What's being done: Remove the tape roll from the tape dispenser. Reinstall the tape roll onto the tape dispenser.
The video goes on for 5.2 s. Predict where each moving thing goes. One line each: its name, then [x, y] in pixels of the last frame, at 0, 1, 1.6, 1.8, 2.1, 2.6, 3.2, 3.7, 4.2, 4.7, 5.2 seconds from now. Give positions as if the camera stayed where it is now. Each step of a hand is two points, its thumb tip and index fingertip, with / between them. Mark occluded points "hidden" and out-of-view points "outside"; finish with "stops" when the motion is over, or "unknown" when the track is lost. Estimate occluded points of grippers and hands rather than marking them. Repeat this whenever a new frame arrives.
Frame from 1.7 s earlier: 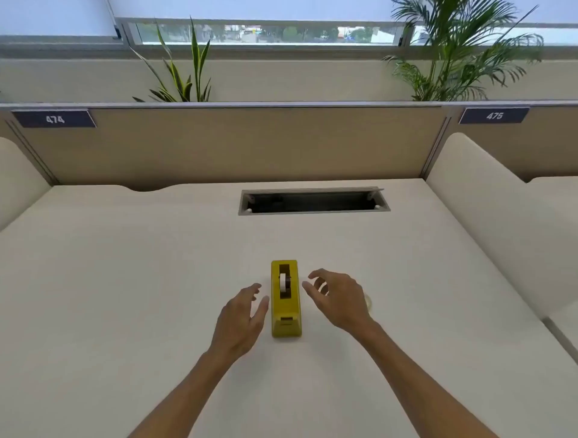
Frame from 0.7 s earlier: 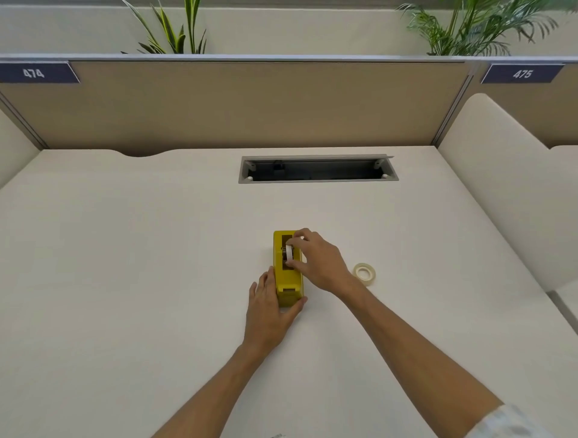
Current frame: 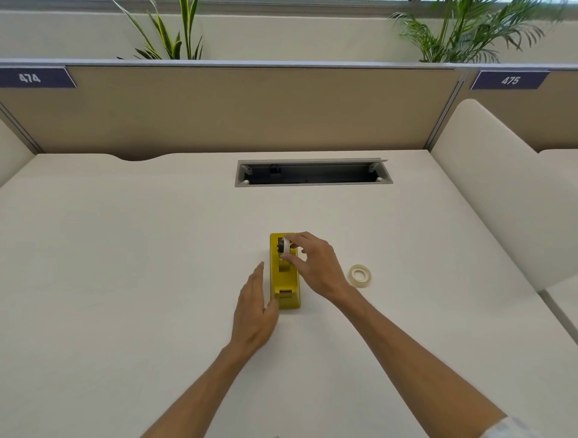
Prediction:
thin white tape roll: [286, 247] [303, 275] [324, 281] stops
black dispenser spindle: [281, 246] [289, 272] [289, 276] [288, 276] [292, 278] [294, 279] [297, 277] [306, 277] [308, 275] [298, 271] [288, 261]
cream tape roll: [359, 275] [359, 275] [359, 275] [359, 275] [359, 275] [359, 275] [338, 268] [315, 277] [308, 275] [304, 274] [293, 260]
left hand: [274, 296]/[261, 261] [285, 273]/[286, 263] [285, 283]/[288, 268] [285, 284]/[286, 268] [293, 290]/[291, 268] [292, 289]/[292, 271] [293, 287]/[297, 269] [301, 287]/[303, 266] [300, 285]/[301, 267] [306, 288]/[300, 255] [293, 274]/[290, 246]
right hand: [284, 254]/[284, 237] [302, 285]/[305, 262] [316, 286]/[319, 267] [313, 273]/[316, 258] [297, 275]/[290, 277] [344, 279]/[352, 256] [335, 277]/[338, 256] [313, 287]/[315, 261] [295, 281]/[315, 276] [297, 269]/[307, 273] [286, 259]/[295, 266]

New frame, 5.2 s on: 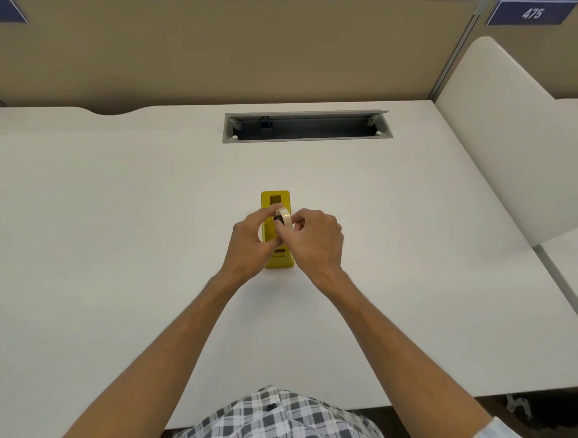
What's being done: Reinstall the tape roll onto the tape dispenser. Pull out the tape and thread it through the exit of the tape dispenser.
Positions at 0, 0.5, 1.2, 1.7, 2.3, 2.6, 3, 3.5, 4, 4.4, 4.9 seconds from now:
black dispenser spindle: [280, 219] [273, 208] [273, 204] [273, 207] [274, 213] stops
cream tape roll: [285, 218] [277, 206] [276, 202] [276, 206] [277, 210] stops
left hand: [286, 232]/[282, 203] [270, 236]/[252, 213] [251, 251]/[245, 231] [254, 258]/[247, 228] [268, 259]/[259, 229] [260, 233]/[259, 213] [277, 216]/[273, 200] [279, 213]/[279, 197] stops
right hand: [279, 217]/[288, 225] [272, 207]/[281, 219] [271, 207]/[283, 215] [268, 206]/[282, 196] [274, 211]/[277, 201] [280, 215]/[279, 211] [285, 224]/[280, 213] stops

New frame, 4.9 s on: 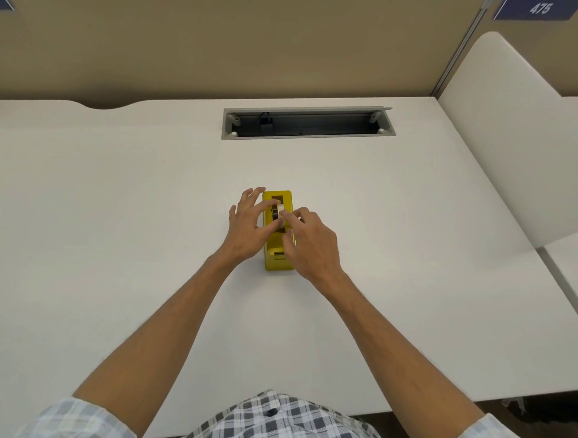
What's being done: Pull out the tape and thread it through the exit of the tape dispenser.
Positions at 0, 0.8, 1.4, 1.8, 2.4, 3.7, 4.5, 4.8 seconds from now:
right hand: [289, 229]/[284, 212] [289, 228]/[284, 211] [288, 228]/[283, 211] [287, 225]/[283, 208] [287, 222]/[283, 206] [286, 208]/[282, 208] stops

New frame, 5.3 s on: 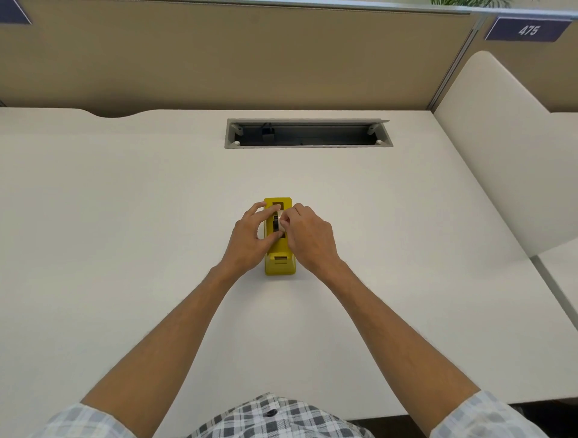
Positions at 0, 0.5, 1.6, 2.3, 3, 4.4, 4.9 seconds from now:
left hand: [282, 229]/[279, 206] [278, 231]/[277, 205] [273, 234]/[271, 205] [281, 229]/[275, 204] [286, 232]/[274, 205] [286, 240]/[273, 222] [275, 229]/[275, 229]
right hand: [288, 222]/[287, 220] [285, 232]/[287, 231] [287, 250]/[286, 252] [289, 259]/[289, 261] [289, 258]/[289, 260] stops

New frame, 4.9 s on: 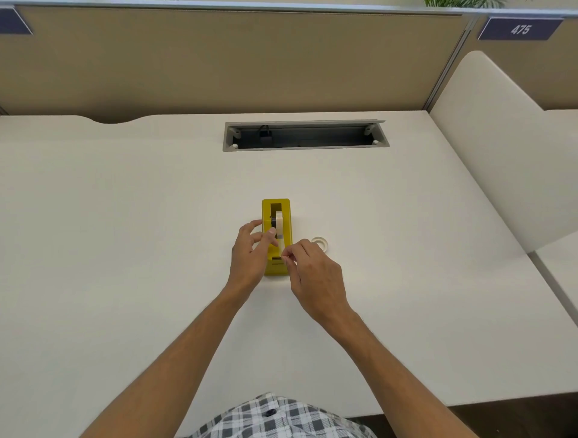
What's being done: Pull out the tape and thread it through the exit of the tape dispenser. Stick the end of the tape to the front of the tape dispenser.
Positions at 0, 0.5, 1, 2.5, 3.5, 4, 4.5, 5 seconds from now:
left hand: [272, 229]/[273, 229] [278, 233]/[277, 209] [280, 229]/[277, 207] [282, 224]/[272, 199] [283, 227]/[270, 193] [283, 229]/[273, 208] [277, 215]/[275, 218] [280, 223]/[277, 209]
right hand: [287, 254]/[287, 256] [288, 242]/[289, 244] [288, 202]/[289, 201] [283, 192]/[283, 194] [281, 200]/[283, 203] [282, 202]/[283, 207] stops

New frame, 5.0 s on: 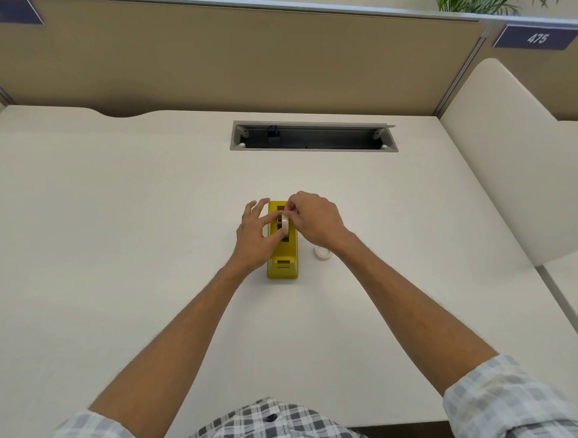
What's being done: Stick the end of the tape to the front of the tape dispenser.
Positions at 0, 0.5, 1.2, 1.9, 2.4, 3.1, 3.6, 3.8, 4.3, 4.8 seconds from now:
left hand: [286, 226]/[284, 211] [284, 222]/[285, 209] [282, 219]/[284, 211] [283, 220]/[284, 210] [283, 219]/[284, 210] [283, 221]/[284, 209] [273, 232]/[274, 204] [273, 231]/[275, 204] [286, 226]/[283, 205] [286, 234]/[293, 219]
right hand: [288, 207]/[289, 212] [289, 211]/[288, 215] [290, 221]/[285, 215] [290, 223]/[283, 211] [290, 224]/[283, 215] [284, 228]/[286, 207] [284, 227]/[284, 209] [284, 226]/[286, 210] [283, 224]/[284, 212] [294, 227]/[303, 212]

